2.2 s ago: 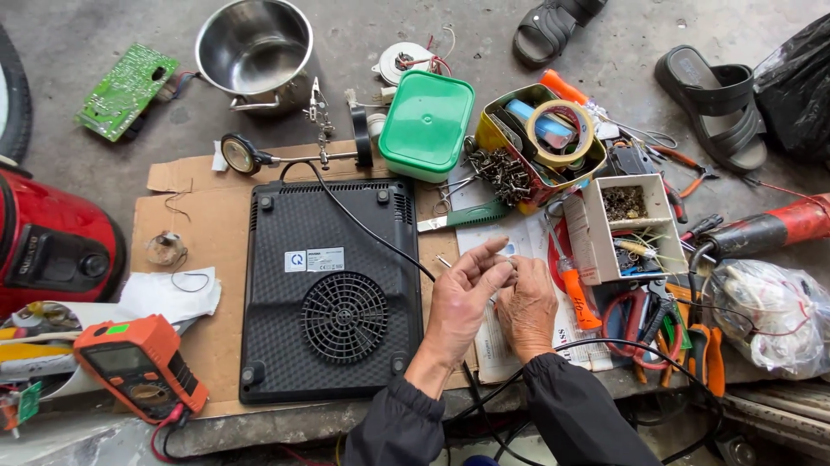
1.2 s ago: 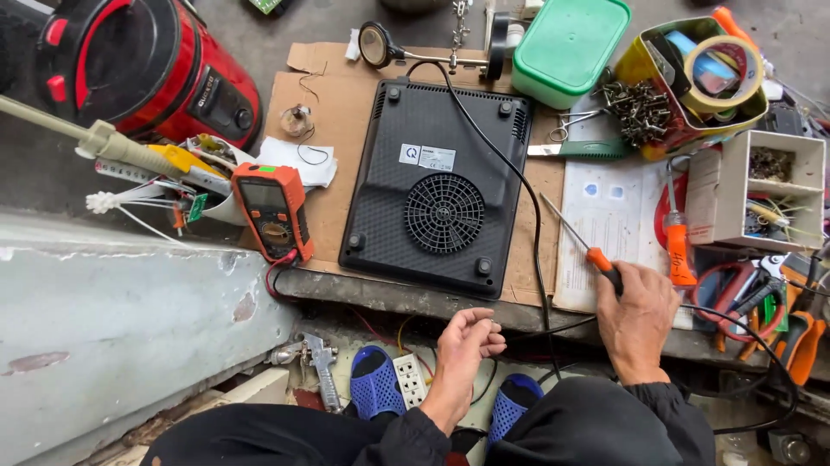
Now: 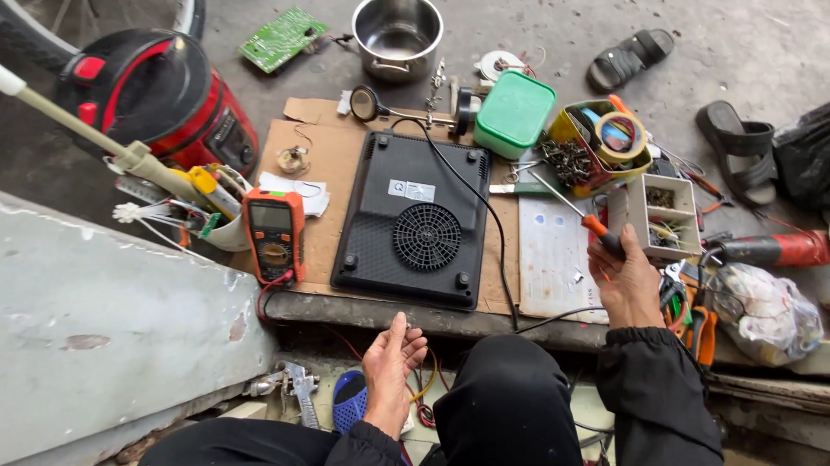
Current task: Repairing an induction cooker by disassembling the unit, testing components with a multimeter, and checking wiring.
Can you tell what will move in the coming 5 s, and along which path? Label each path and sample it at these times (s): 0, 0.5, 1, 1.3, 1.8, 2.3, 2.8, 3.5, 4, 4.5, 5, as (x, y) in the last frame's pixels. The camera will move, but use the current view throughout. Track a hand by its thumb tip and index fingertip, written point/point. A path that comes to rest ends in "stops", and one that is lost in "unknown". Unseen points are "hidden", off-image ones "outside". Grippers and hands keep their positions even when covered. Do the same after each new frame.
black induction cooker: (414, 217) (414, 217) (414, 217) (414, 217) (414, 217) (417, 218) (412, 222) (381, 202) (434, 201) (453, 208) (434, 177)
screwdriver with orange and gray handle: (590, 223) (597, 267) (584, 262) stops
left hand: (398, 320)/(408, 330) (480, 322)/(480, 315) (494, 292)/(502, 303) (449, 298)/(458, 300) (369, 277)/(347, 298) (371, 268)/(376, 272) (377, 255)/(373, 253) (374, 225)/(359, 227) (471, 244)/(495, 193) (504, 244)/(532, 216) (462, 211)/(476, 152)
right hand: (633, 229)/(616, 238) (595, 279)/(602, 275) (507, 302)/(498, 293) (530, 268)/(523, 269) (485, 255)/(497, 258) (467, 253)/(462, 268) (468, 257)/(465, 266) (443, 277)/(434, 284) (535, 200)/(504, 197) (547, 245)/(535, 240) (579, 248)/(575, 236)

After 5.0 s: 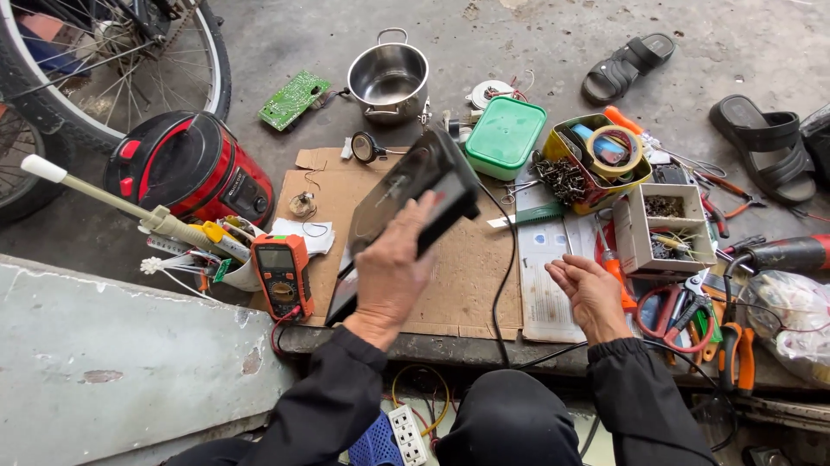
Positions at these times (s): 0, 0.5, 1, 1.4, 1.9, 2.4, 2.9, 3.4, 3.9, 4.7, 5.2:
black induction cooker: (402, 217) (350, 219) (343, 282) (389, 285) (395, 260) stops
screwdriver with orange and gray handle: (568, 243) (568, 243) (568, 243) (568, 243) (568, 243) (568, 243) (581, 276) (401, 344) (401, 349) (337, 340) (329, 335)
left hand: (428, 248)/(429, 194) (330, 213)/(302, 205) (301, 288)/(281, 291) (348, 325)/(355, 320) (394, 328)/(404, 360) (407, 308)/(414, 304) (366, 333)/(375, 326) (335, 332)/(351, 321) (322, 341)/(338, 331) (342, 325)/(349, 315) (341, 324)/(349, 316)
right hand: (570, 267)/(567, 255) (530, 259)/(531, 251) (541, 267)/(544, 264) (468, 262)/(469, 261) (405, 304)/(402, 293) (436, 298)/(441, 289) (580, 292)/(590, 294) (415, 366)/(416, 338) (413, 372)/(414, 345) (343, 360)/(336, 342) (339, 353)/(331, 338)

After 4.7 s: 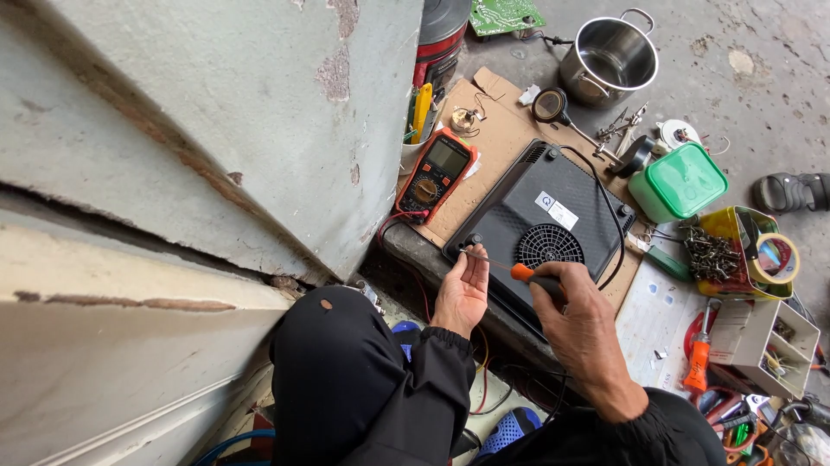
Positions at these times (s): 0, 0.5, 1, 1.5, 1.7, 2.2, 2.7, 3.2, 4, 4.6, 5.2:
screwdriver with orange and gray handle: (521, 272) (502, 258) (483, 243) (473, 232) (479, 233) (482, 227) (490, 223) stops
left hand: (460, 254)/(470, 249) (455, 251)/(466, 249) (454, 250)/(461, 249) (457, 274)/(449, 275) (463, 272)/(452, 272) (474, 266)/(455, 274) stops
right hand: (533, 293)/(536, 275) (515, 284)/(517, 267) (492, 259)/(492, 248) (480, 230)/(491, 225) (482, 236)/(485, 220) (481, 225)/(493, 223) (486, 233)/(491, 219) (490, 233)/(494, 223) (481, 237)/(498, 225) (481, 233)/(496, 223) (478, 226)/(508, 227)

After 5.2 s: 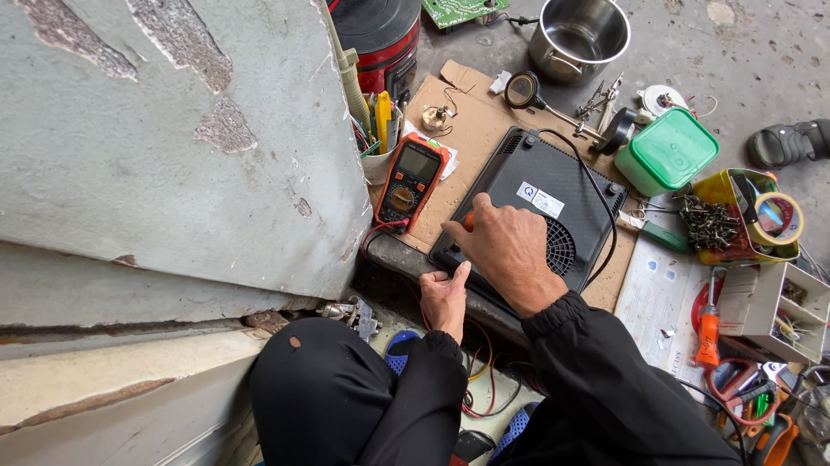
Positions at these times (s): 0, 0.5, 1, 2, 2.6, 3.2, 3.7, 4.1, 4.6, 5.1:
screwdriver with orange and gray handle: (468, 221) (468, 223) (530, 250) (650, 301) (597, 308) stops
yellow tin with screws and tape: (742, 217) (742, 217) (742, 217) (742, 217) (768, 225) (756, 222) (745, 221) (740, 225) (717, 272) (712, 308)
left hand: (466, 266)/(447, 277) (466, 266)/(446, 276) (455, 272)/(439, 274) (459, 275)/(439, 283) (610, 284)/(598, 295) (600, 293)/(592, 295) (611, 324)/(600, 307) (600, 381)/(618, 344) (605, 386)/(623, 347) (627, 328)/(627, 312)
right hand: (453, 227)/(484, 223) (460, 230)/(482, 222) (452, 233)/(461, 225) (678, 318)/(660, 321) (736, 251)/(744, 255) (739, 239)/(721, 247) (723, 232)/(711, 253) (711, 239)/(698, 254) (693, 293)/(679, 299) (713, 345)/(695, 342)

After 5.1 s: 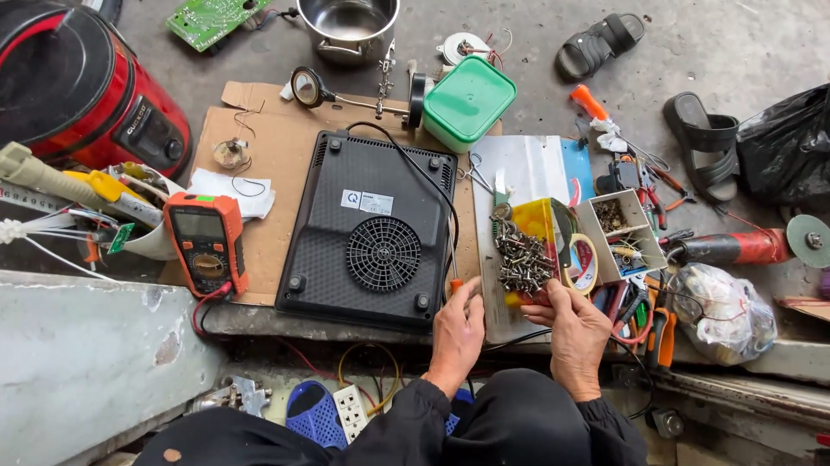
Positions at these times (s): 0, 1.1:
left hand: (478, 301)/(479, 282) (522, 253)/(519, 244)
right hand: (555, 286)/(542, 288) (581, 287)/(572, 292)

